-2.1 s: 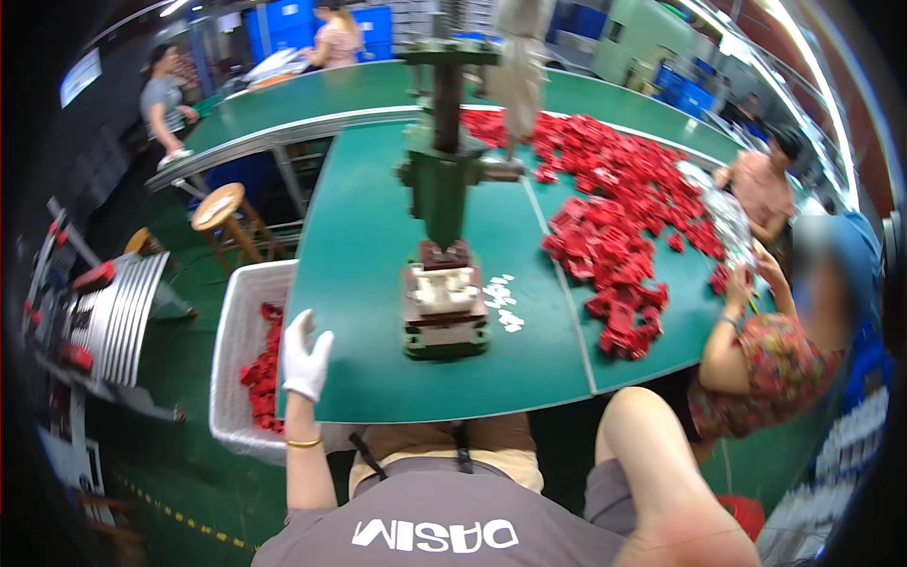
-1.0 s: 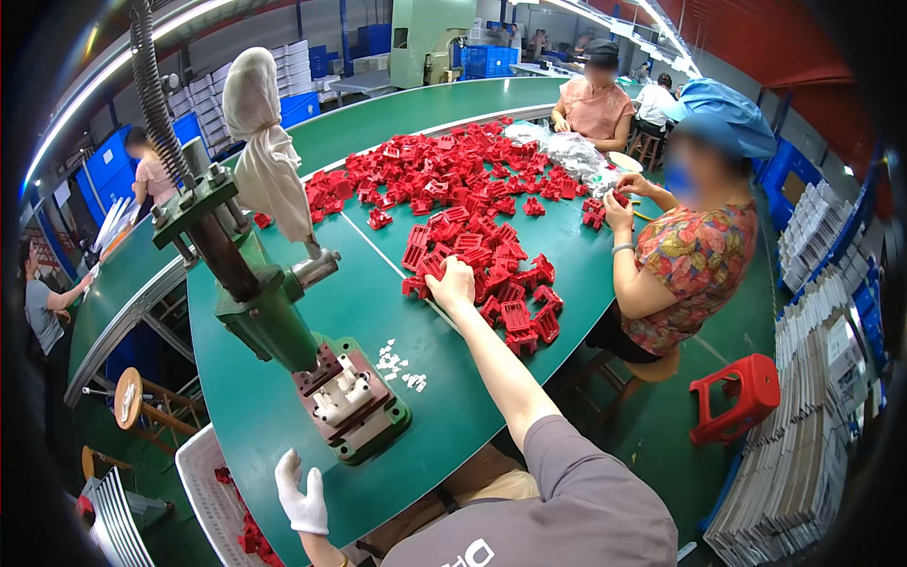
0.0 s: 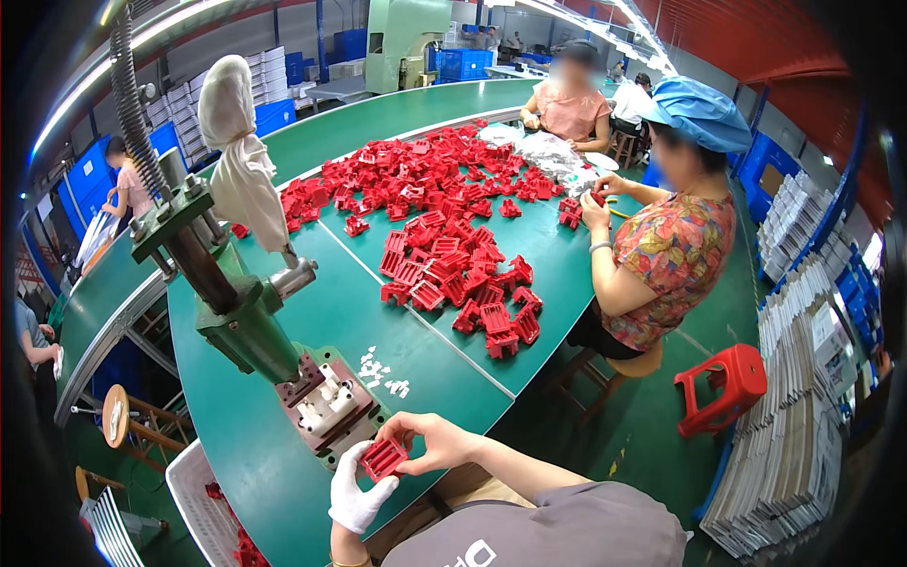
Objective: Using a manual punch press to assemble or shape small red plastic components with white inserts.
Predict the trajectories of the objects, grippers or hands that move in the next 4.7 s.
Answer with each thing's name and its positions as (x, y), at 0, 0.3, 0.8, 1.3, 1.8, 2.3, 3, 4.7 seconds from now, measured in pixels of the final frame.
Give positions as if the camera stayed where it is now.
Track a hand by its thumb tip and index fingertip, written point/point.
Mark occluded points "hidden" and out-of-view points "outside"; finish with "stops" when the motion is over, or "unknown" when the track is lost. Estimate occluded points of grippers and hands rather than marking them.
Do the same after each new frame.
red slotted plastic housing: (383, 458) (365, 455) (358, 450) (309, 417) (332, 405) (312, 403) (317, 398) (317, 410)
press lever with cloth-wrapped handle: (240, 145) (240, 145) (240, 145) (240, 145) (240, 145) (240, 145) (240, 145) (273, 190)
left hand: (397, 481)/(369, 447) (382, 479)/(351, 447) (371, 476)/(346, 446) (320, 438)/(287, 412) (331, 430)/(308, 396) (317, 421)/(288, 390) (319, 415)/(301, 390) (348, 507)/(319, 479)
right hand: (400, 469)/(383, 440) (385, 467)/(367, 433) (379, 467)/(371, 444) (394, 430)/(390, 410) (393, 430)/(391, 418) (394, 428)/(390, 419) (394, 430)/(391, 421) (255, 38)/(230, 53)

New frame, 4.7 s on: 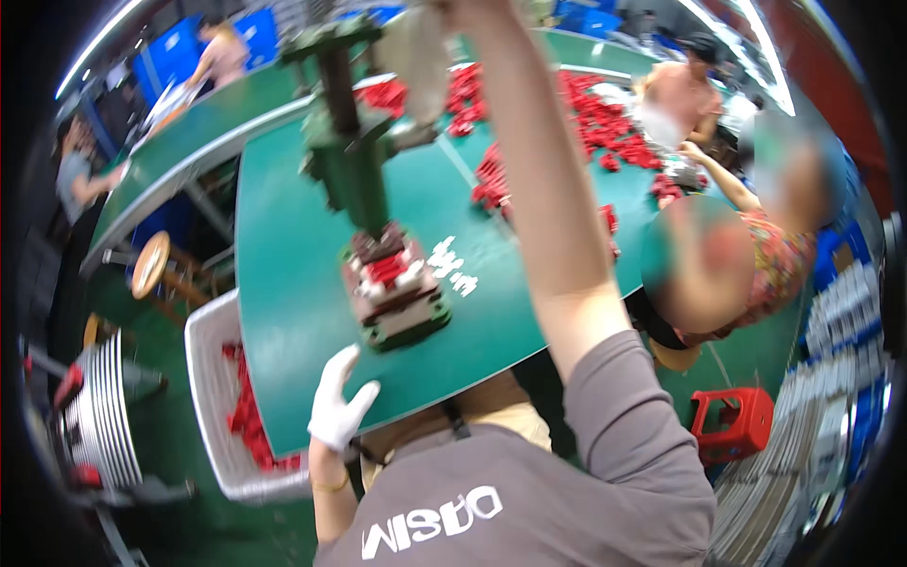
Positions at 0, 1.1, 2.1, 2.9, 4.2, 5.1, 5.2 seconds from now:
red slotted plastic housing: (385, 269) (385, 269) (383, 269) (399, 330) (433, 317) (462, 298) (462, 299)
press lever with cloth-wrapped handle: (422, 50) (477, 259) (416, 112) stops
left hand: (372, 388)/(354, 352) (389, 366)/(368, 335) (393, 281)/(383, 254) (397, 355)/(374, 312) (404, 329)/(397, 305) (432, 303)/(439, 285) (436, 304)/(445, 288)
right hand: outside (540, 306)/(524, 315) (491, 87)/(477, 87) (423, 322)/(414, 310) (442, 322)/(438, 297) (463, 322)/(474, 275) (464, 324)/(475, 277)

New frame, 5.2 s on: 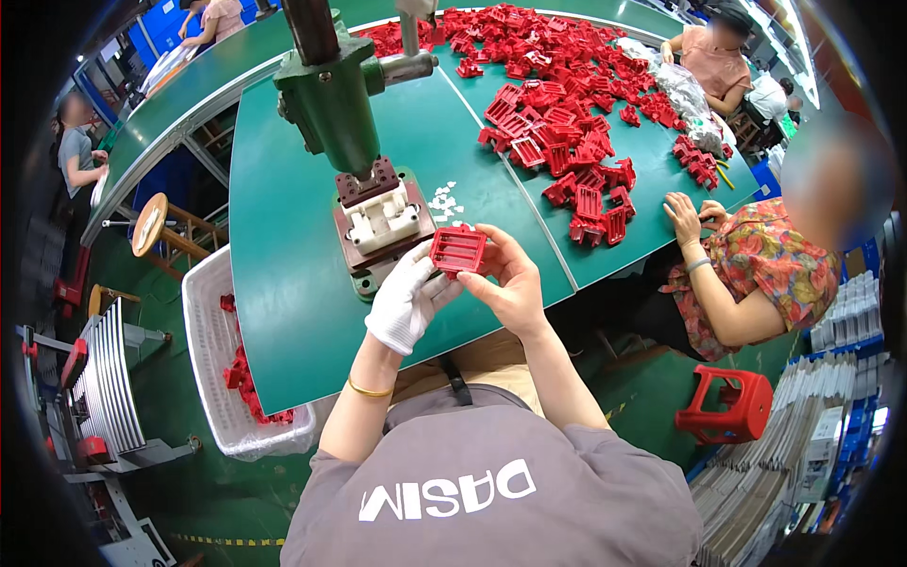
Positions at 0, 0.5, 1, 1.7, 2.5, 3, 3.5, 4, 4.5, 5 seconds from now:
red slotted plastic housing: (458, 249) (456, 255) (451, 259) (447, 264) (318, 289) hidden hidden hidden hidden hidden
red slotted plastic housing: (587, 231) (587, 231) (587, 231) (587, 231) (587, 231) (589, 232) (504, 258) (442, 266) (451, 278) (383, 239)
left hand: (431, 253)/(443, 235) (430, 259)/(443, 241) (433, 269)/(427, 249) (441, 282)/(431, 259) (298, 308)/(300, 285) (222, 373)/(218, 376) (419, 307)/(404, 266) (446, 284)/(421, 242) (440, 288)/(424, 251) (393, 260)/(368, 223)
right hand: (461, 276)/(476, 224) (458, 279)/(473, 229) (461, 284)/(460, 241) (456, 290)/(457, 243) (488, 274)/(495, 234) (577, 231)/(598, 230) (517, 281)/(525, 260) (454, 300)/(468, 258) (455, 272)/(454, 258) (426, 273)/(425, 246)

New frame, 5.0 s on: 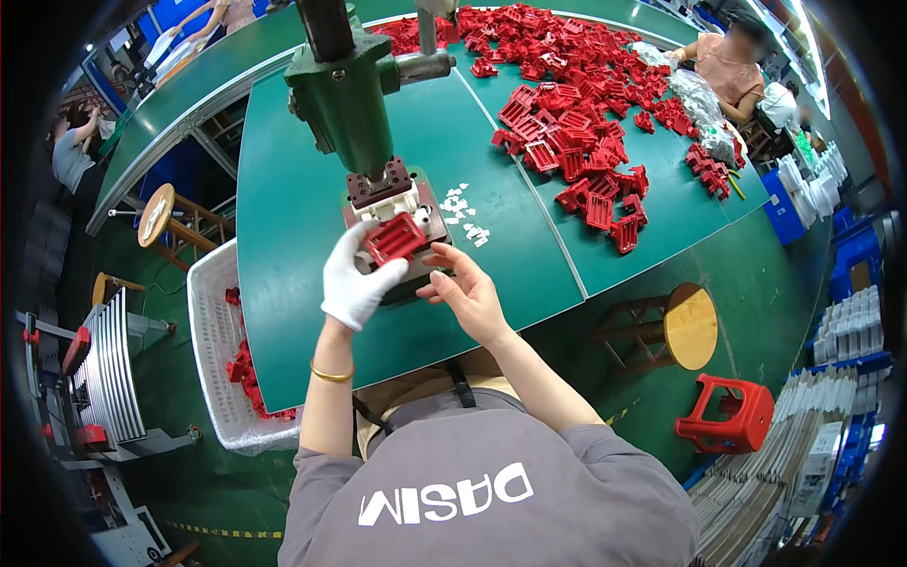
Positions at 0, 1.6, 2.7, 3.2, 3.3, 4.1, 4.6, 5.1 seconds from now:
red slotted plastic housing: (394, 240) (390, 219) (390, 219) (391, 214) (395, 212) (383, 246) (389, 262) (386, 267)
press lever with cloth-wrapped handle: (432, 11) (479, 176) hidden (400, 38) stops
left hand: (404, 261)/(378, 222) (391, 344)/(370, 308) (379, 317)/(355, 277) (398, 225)/(380, 191) (408, 222)/(389, 193) (395, 262)/(359, 226) (403, 279)/(369, 239) (402, 291)/(368, 240)
right hand: (436, 276)/(436, 248) (667, 164)/(612, 154) unknown

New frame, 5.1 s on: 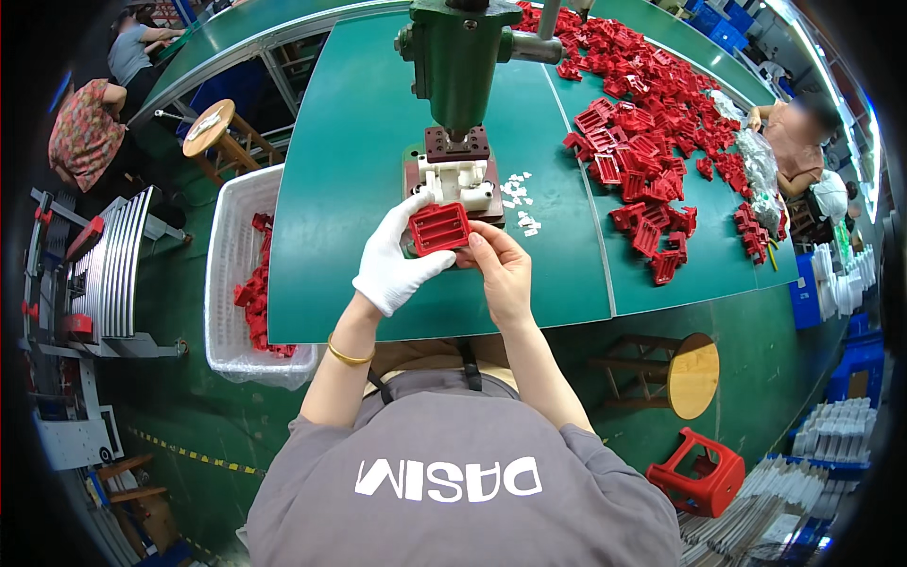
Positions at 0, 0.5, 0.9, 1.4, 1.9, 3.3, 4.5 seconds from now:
red slotted plastic housing: (439, 228) (431, 235) (415, 236) (236, 305) hidden hidden hidden
red slotted plastic housing: (663, 266) (663, 266) (663, 266) (663, 266) (663, 266) (647, 254) (469, 287)
left hand: (448, 257)/(427, 197) (445, 269)/(424, 195) (428, 270)/(408, 200) (236, 303)/(232, 302) (251, 311)/(248, 310) (307, 265)/(288, 251) (480, 293)/(462, 248)
right hand: (474, 236)/(463, 222) (453, 254)/(455, 239) (444, 263)/(447, 242) (493, 276)/(489, 271) (693, 244)/(709, 243) (634, 250)/(664, 248) (466, 304)/(482, 255)

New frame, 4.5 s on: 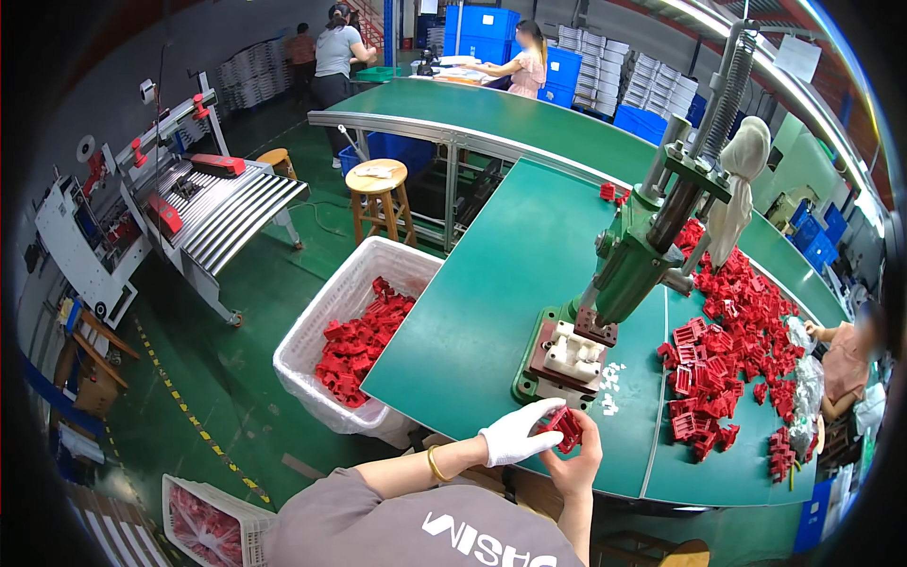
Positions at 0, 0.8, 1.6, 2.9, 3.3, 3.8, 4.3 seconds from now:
red slotted plastic housing: (563, 430) (551, 418) (564, 404) (583, 347) stops
press lever with cloth-wrapped handle: (735, 184) (735, 184) (735, 184) (735, 184) (735, 184) (716, 233) (704, 378)
left hand: (558, 440)/(557, 402) (541, 421)/(547, 399) (545, 423)/(549, 380) (569, 356)/(580, 323) (570, 359)/(577, 334) (516, 375)/(514, 339) (500, 416)/(503, 391)
right hand: (543, 443)/(573, 413) (541, 439)/(570, 410) (551, 425)/(577, 390) (554, 432)/(561, 420) (552, 434)/(560, 422) (771, 200)/(770, 189) (745, 410)/(736, 396)

